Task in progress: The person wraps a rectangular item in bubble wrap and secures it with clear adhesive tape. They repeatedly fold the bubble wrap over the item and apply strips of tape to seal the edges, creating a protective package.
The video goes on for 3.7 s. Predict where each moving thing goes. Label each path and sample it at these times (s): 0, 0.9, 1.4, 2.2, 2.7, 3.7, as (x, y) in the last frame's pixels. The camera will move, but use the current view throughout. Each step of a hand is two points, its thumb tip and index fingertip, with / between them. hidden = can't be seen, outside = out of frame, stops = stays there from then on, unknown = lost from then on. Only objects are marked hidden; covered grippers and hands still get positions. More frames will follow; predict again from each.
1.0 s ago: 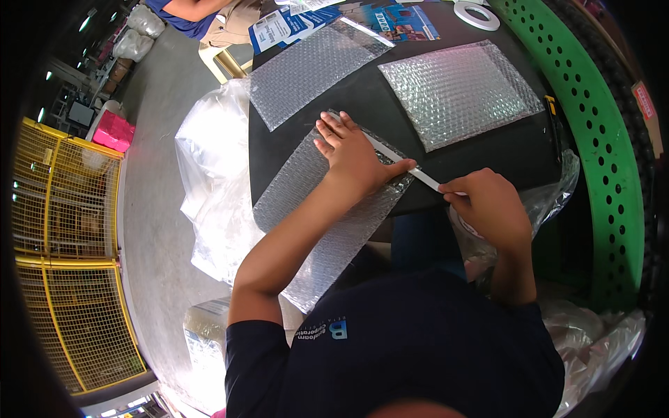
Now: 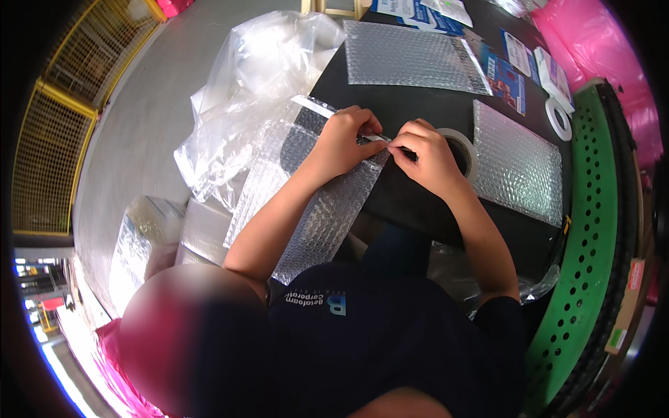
clear bubble wrap pouch: (305, 193) (290, 191) (285, 190) (374, 94) (420, 54) (425, 56)
left hand: (382, 147)/(376, 131) (353, 216)/(361, 153) (331, 203)/(355, 150) (274, 150)/(293, 74) (476, 107)/(467, 83) (246, 136)/(247, 129)
right hand: (393, 151)/(399, 151) (422, 116)/(408, 115) (406, 146)/(392, 147) (406, 139)/(396, 117) (384, 150)/(372, 142) (426, 131)/(403, 122)

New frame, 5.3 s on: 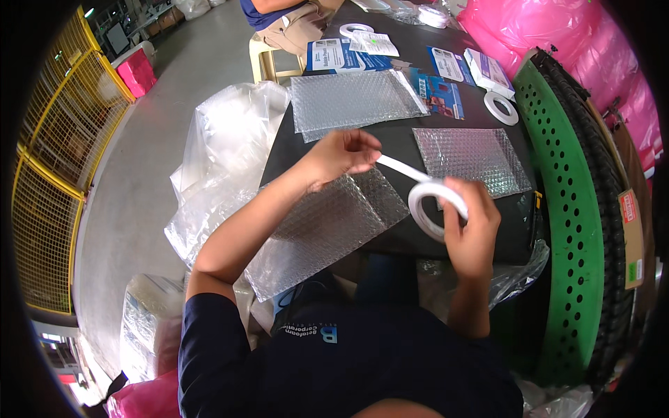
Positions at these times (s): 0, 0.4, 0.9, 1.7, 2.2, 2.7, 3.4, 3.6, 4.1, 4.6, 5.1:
clear bubble wrap pouch: (319, 225) (320, 223) (322, 224) (322, 223) (321, 223) (307, 228) (301, 229) (299, 230) stops
white tape roll: (438, 210) (441, 267) (442, 268) (439, 270) (437, 273) (437, 229) (430, 180) stops
left hand: (373, 157)/(375, 148) (346, 145)/(345, 129) (351, 143)/(343, 123) (353, 143)/(350, 124) (395, 205)/(356, 152) (379, 195)/(340, 139) (360, 182)/(355, 174) (361, 182)/(355, 174) (360, 184)/(354, 176) (359, 184)/(354, 176) (364, 189)/(349, 177)
right hand: (447, 199)/(448, 183) (424, 251)/(420, 231) (423, 249)/(420, 231) (422, 245)/(420, 231) (419, 248)/(417, 233) (414, 210)/(409, 194) (372, 187)/(374, 187) (372, 187)/(376, 188) (370, 189)/(376, 190) (365, 190)/(372, 187) (397, 148)/(387, 151)

